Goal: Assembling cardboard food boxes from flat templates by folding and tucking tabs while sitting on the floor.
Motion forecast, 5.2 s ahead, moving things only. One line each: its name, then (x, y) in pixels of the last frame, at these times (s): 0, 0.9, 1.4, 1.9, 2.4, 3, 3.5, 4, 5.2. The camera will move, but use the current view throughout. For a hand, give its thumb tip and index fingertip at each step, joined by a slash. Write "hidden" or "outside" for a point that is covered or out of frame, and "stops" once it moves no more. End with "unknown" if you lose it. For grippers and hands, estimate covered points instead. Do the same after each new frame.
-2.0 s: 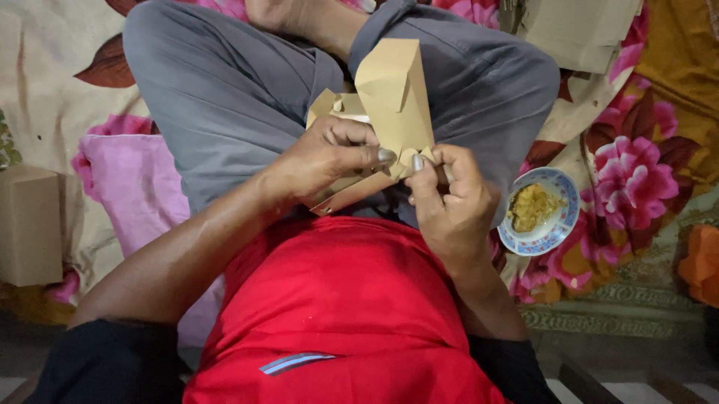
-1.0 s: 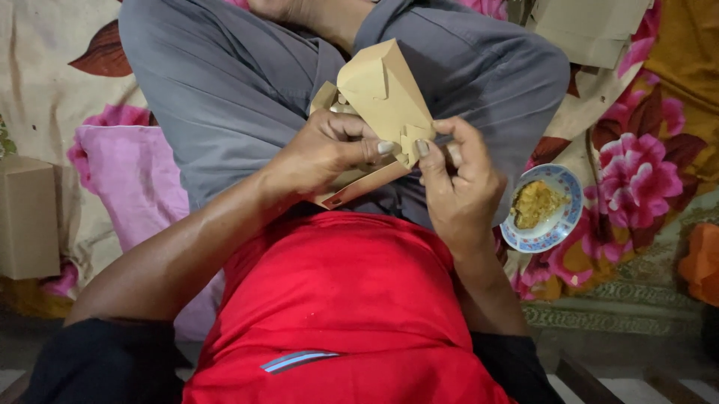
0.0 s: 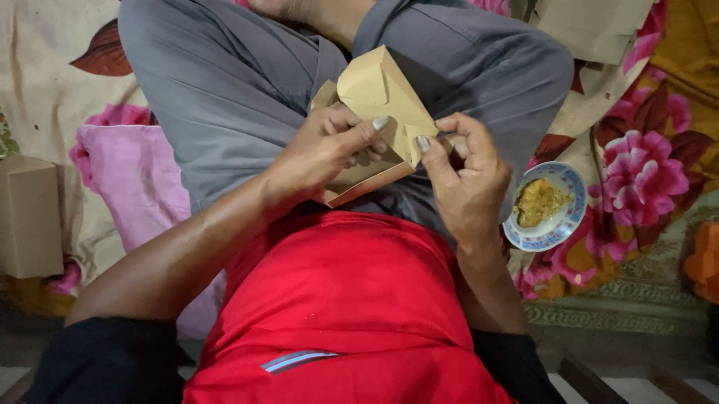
left hand: (386, 120)/(382, 145) (385, 125)/(380, 148) (389, 135)/(385, 161) (403, 135)/(400, 153) (403, 136)/(406, 139) (404, 153)/(406, 148) (404, 142)/(397, 154) (404, 138)/(396, 154) (396, 150)/(403, 121)
right hand: (426, 139)/(440, 127) (425, 149)/(441, 120) (428, 153)/(432, 135) (430, 141)/(436, 131) (428, 144)/(428, 132) (434, 140)/(439, 128) (437, 138)/(439, 128) (434, 139)/(439, 129) (429, 154)/(452, 117)

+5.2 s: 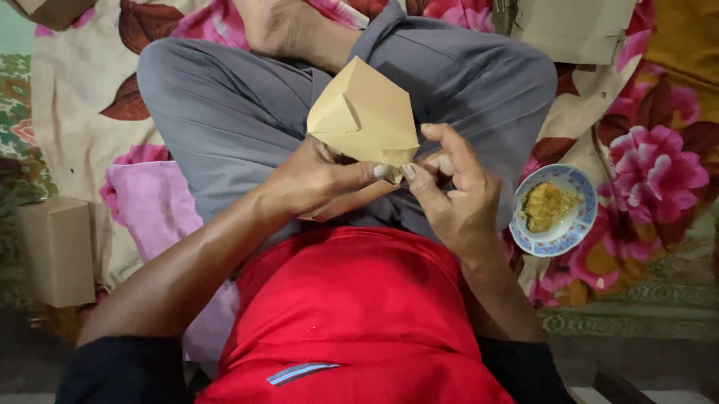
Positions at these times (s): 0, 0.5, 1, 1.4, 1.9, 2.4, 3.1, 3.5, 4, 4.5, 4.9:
brown cardboard food box: (359, 132) (351, 126) (352, 128) (352, 133) (351, 128) (408, 83) (400, 110) (393, 104) (386, 115) (387, 124) (372, 134)
left hand: (379, 165)/(384, 138) (369, 163)/(371, 133) (376, 179)/(375, 158) (384, 186)/(384, 171) (385, 169)/(380, 150) (405, 183)/(386, 191) (331, 146)/(340, 140) (285, 88)/(277, 67) (317, 85)/(320, 101) (283, 77)/(285, 68) (319, 158)/(343, 141)
right hand: (409, 166)/(425, 129) (390, 181)/(403, 143) (390, 188)/(397, 154) (398, 182)/(401, 156) (382, 185)/(400, 147) (492, 140)/(484, 115) (458, 110)/(459, 113) (447, 105)/(447, 111) (436, 110)/(439, 120) (446, 123)/(449, 106) (428, 140)/(413, 126)

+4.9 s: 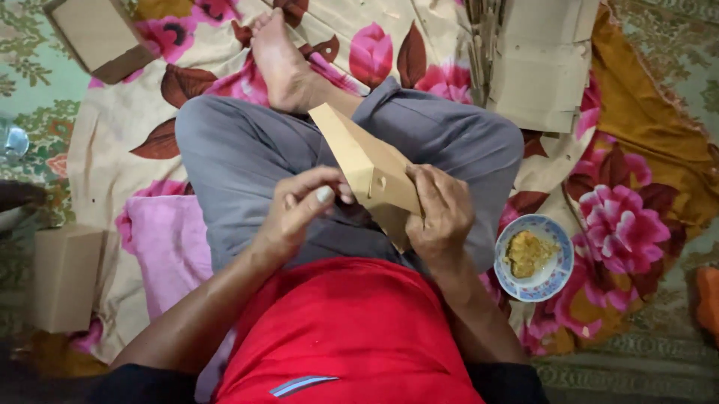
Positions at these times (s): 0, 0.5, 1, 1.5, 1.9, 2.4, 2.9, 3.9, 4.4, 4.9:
brown cardboard food box: (373, 174) (356, 172) (349, 181) (347, 182) (347, 180) (343, 176) (335, 172) (333, 171) (328, 168) (324, 170)
left hand: (330, 191)/(349, 180) (350, 192)/(357, 210) (361, 189)/(368, 196) (348, 193)/(350, 184) (342, 192)/(343, 184) (344, 188)/(343, 186) (352, 189)/(350, 189) (331, 188)/(336, 184) (338, 194)/(341, 188) (342, 198)/(343, 190)
right hand: (419, 181)/(407, 169) (398, 187)/(387, 174) (387, 178)/(383, 178) (381, 172)/(376, 175) (379, 167)/(379, 174) (369, 170)/(370, 173) (363, 172)/(364, 172) (362, 179)/(363, 180) (358, 183)/(361, 171) (350, 190)/(349, 174)

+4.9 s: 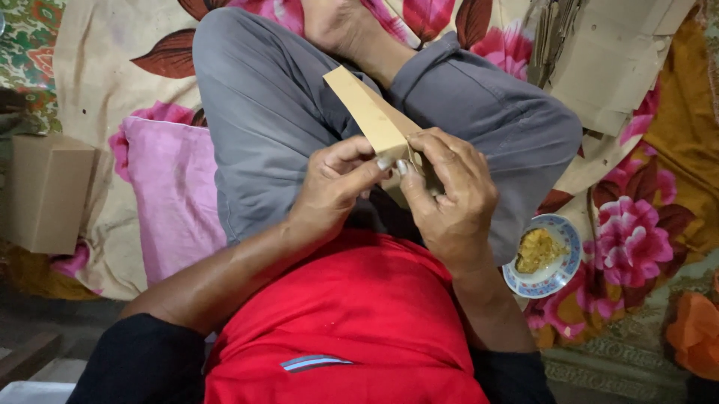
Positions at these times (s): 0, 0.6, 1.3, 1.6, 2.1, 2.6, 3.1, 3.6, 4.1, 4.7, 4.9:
brown cardboard food box: (377, 128) (384, 123) (387, 123) (386, 122) (386, 125) (388, 127) (393, 137) (398, 139) (396, 136) (394, 132) (392, 130)
left hand: (388, 164)/(390, 155) (381, 158)/(389, 140) (376, 158)/(380, 146) (374, 157)/(381, 147) (378, 161)/(378, 151) (382, 163)/(381, 156) (386, 162)/(384, 156) (392, 164)/(390, 156) (406, 163)/(406, 157) (405, 160)/(406, 152) (403, 156)/(404, 147)
right hand: (404, 159)/(410, 141) (402, 153)/(408, 138) (400, 150)/(412, 138) (400, 150)/(413, 138) (400, 156)/(414, 141) (400, 155)/(416, 141) (417, 171)/(435, 161) (436, 164)/(441, 160) (430, 161)/(439, 153) (432, 151)/(435, 147) (425, 152)/(432, 146)

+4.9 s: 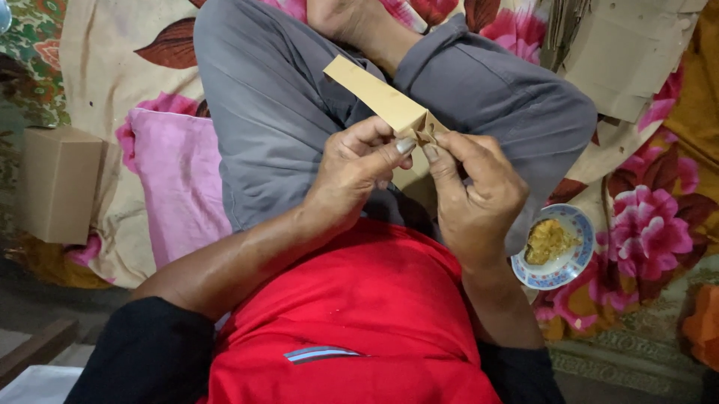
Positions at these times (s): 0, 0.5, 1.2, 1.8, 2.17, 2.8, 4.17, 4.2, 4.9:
brown cardboard food box: (393, 119) (389, 115) (407, 119) (403, 116) (403, 114) (410, 116) (444, 135) (444, 134) (506, 145)
left hand: (405, 146)/(406, 137) (405, 145)/(407, 134) (377, 121)/(398, 121) (391, 124)/(404, 136) (396, 127)/(405, 138) (415, 140)/(415, 155) (387, 136)/(388, 105) (386, 138)/(388, 105) (405, 131)/(395, 57)
right hand: (427, 141)/(434, 135) (417, 146)/(425, 138) (445, 139)/(447, 133) (416, 161)/(430, 149) (417, 151)/(441, 134) (405, 157)/(434, 126) (477, 147)/(522, 130) (478, 146)/(521, 129) (527, 167)/(602, 113)

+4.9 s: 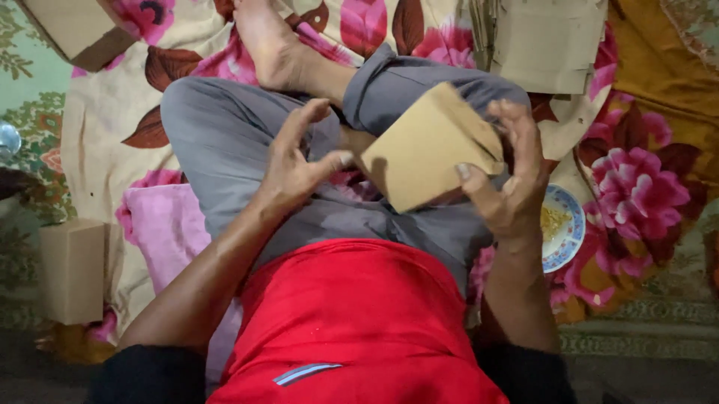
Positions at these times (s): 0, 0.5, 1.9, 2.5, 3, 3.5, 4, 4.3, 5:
brown cardboard food box: (433, 148) (347, 187) (316, 175) (323, 171) (326, 171) (329, 172) (336, 171) (340, 171) (335, 160)
left hand: (353, 158)/(327, 100) (336, 227)/(338, 149) (296, 204)/(283, 146) (290, 192)/(281, 142) (295, 189)/(284, 141) (297, 187)/(290, 145) (319, 207)/(295, 150) (323, 200)/(298, 153) (306, 185)/(284, 145)
right hand: (457, 163)/(503, 101) (339, 229)/(343, 138) (304, 207)/(308, 175) (309, 215)/(307, 188) (311, 207)/(311, 183) (312, 201)/(310, 175) (316, 190)/(319, 171) (317, 185)/(326, 172) (400, 149)/(423, 118)

